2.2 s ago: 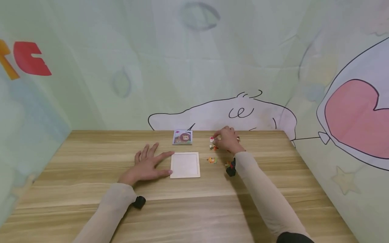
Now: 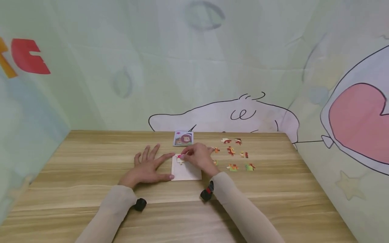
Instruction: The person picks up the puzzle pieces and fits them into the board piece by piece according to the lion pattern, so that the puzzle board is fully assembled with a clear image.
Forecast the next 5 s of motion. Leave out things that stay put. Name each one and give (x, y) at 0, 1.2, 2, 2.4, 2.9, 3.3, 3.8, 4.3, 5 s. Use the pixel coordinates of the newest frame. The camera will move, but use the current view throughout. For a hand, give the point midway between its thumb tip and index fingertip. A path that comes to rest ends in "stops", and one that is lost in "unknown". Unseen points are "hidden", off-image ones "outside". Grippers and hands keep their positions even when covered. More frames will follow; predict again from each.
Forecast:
white puzzle piece with red mane arc: (226, 140) (226, 140) (226, 140) (226, 140) (225, 140) (225, 140) (226, 140) (220, 140) (202, 148)
right hand: (175, 155) (173, 155) (195, 142) (210, 137) (218, 139) (218, 139) (219, 139) (214, 139) (196, 146)

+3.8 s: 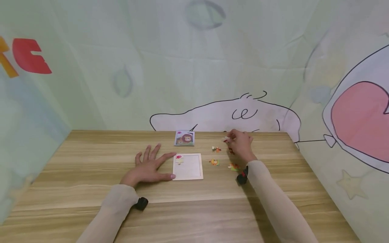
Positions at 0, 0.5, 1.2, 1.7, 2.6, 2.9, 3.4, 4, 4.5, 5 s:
white puzzle piece with red mane arc: (227, 139) (221, 140) (204, 148) (193, 156) (186, 159) stops
right hand: (220, 138) (216, 138) (197, 146) (188, 152) (181, 156) (182, 156) (181, 156) (191, 146) (219, 138) (231, 137)

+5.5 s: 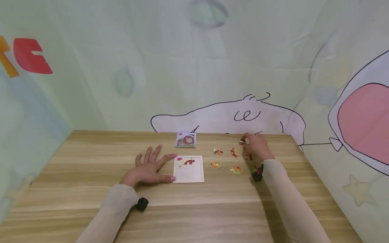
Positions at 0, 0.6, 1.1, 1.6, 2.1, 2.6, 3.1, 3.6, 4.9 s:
puzzle piece with dark green corner: (243, 142) (241, 142) (235, 144) (222, 148) (209, 155) (201, 158) (196, 161) stops
right hand: (235, 142) (235, 142) (228, 142) (216, 146) (203, 151) (196, 153) (191, 157) (189, 157) (189, 154)

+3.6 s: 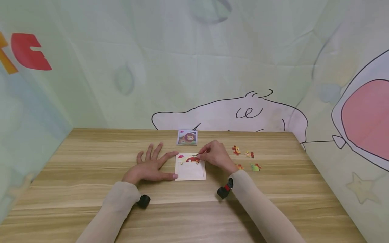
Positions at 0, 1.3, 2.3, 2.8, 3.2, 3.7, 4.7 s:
green, white and orange puzzle piece: hidden hidden (218, 148) (219, 148) (218, 147) (209, 147) (187, 163)
right hand: (191, 155) (190, 152) (211, 145) (212, 148) (212, 148) (203, 147) (183, 159)

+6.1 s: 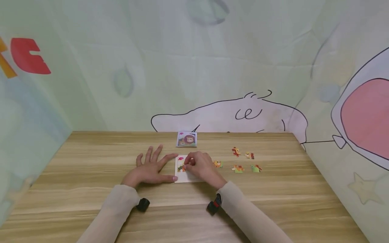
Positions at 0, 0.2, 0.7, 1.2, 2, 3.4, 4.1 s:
red and yellow lion face puzzle piece: (236, 151) (236, 151) (236, 151) (236, 151) (235, 150) (225, 149) (209, 156)
right hand: (178, 165) (178, 165) (189, 157) (208, 149) (227, 149) (217, 146) (203, 152)

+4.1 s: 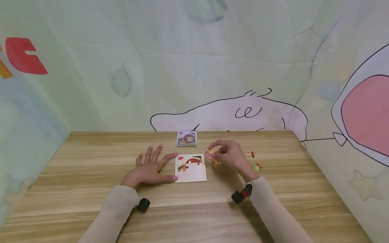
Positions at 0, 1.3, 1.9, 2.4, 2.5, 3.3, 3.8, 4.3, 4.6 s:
red and yellow lion face puzzle piece: (210, 155) (194, 165) (190, 166) stops
right hand: (203, 152) (187, 160) (183, 162) (183, 161) (183, 161) (188, 156) (210, 149) (226, 149) (237, 149)

